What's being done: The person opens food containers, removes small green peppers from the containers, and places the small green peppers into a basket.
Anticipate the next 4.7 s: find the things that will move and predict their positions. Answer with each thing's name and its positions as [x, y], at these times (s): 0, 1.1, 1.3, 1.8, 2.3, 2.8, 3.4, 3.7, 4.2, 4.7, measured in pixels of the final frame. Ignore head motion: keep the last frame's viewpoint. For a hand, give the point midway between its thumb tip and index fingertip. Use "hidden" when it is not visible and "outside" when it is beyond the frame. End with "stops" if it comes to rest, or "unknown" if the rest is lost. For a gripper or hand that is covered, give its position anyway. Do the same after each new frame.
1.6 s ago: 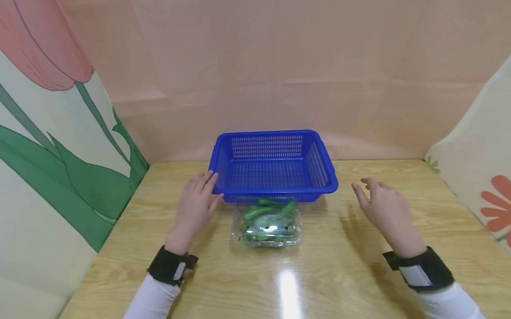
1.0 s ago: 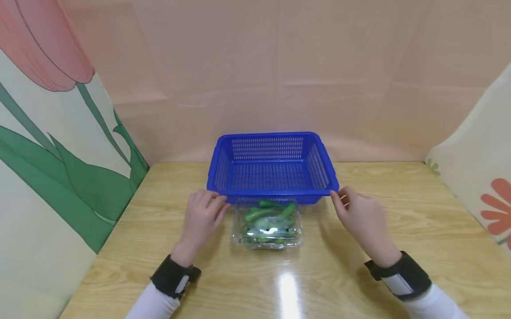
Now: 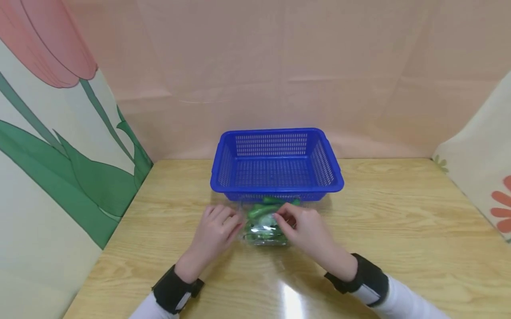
left hand: [256, 222] [255, 233] [256, 238] [256, 240] [255, 238] [256, 232] [255, 237] [266, 236] [300, 235] [318, 239]
right hand: [288, 219] [248, 249] [246, 253] [251, 247] [257, 242] [257, 243] [259, 245] [272, 248] [294, 247] [320, 244]

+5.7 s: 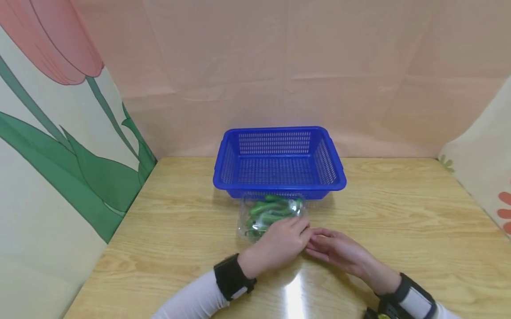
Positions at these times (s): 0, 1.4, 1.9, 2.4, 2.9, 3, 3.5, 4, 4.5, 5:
clear plastic clamshell container: [273, 217] [273, 217] [274, 218] [276, 220] [279, 221] [279, 222] [286, 225] [294, 229] [296, 235] [291, 237]
left hand: [323, 232] [321, 231] [324, 231] [313, 226] [312, 225] [312, 225] [317, 215] [318, 210] [311, 201] [287, 194]
right hand: [324, 236] [322, 237] [323, 236] [326, 237] [331, 236] [332, 236] [342, 233] [350, 231] [357, 227] [352, 224]

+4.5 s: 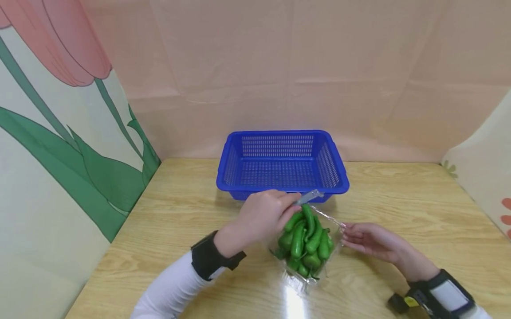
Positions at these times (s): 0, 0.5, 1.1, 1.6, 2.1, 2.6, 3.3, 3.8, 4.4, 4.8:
clear plastic clamshell container: [299, 237] [293, 239] [284, 239] [277, 239] [275, 235] stops
left hand: [314, 203] [290, 196] [257, 201] [238, 215] [233, 221] [235, 222] [239, 227] [240, 229] [243, 225] [268, 232]
right hand: [359, 230] [355, 227] [343, 221] [337, 215] [335, 210] stops

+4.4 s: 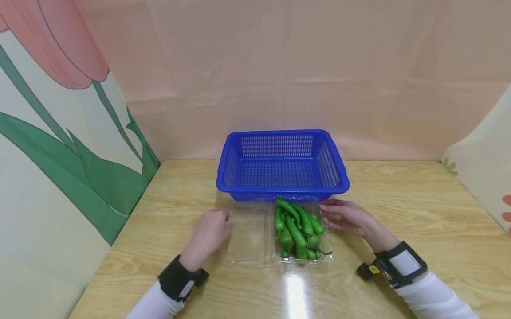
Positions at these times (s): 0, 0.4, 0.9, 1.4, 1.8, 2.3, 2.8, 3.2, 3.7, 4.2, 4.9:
left hand: [243, 226] [268, 233] [287, 257] stops
right hand: [335, 206] [337, 206] [338, 205] [338, 205] [337, 203] [324, 210] [317, 215] [315, 215] [314, 218] [314, 218] [315, 210]

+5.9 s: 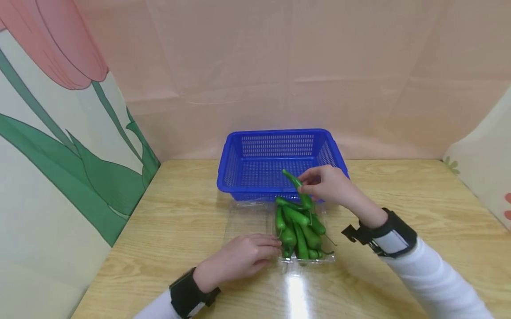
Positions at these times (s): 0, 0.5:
small green pepper: [301, 190] [291, 166]
right hand: [312, 186] [303, 164]

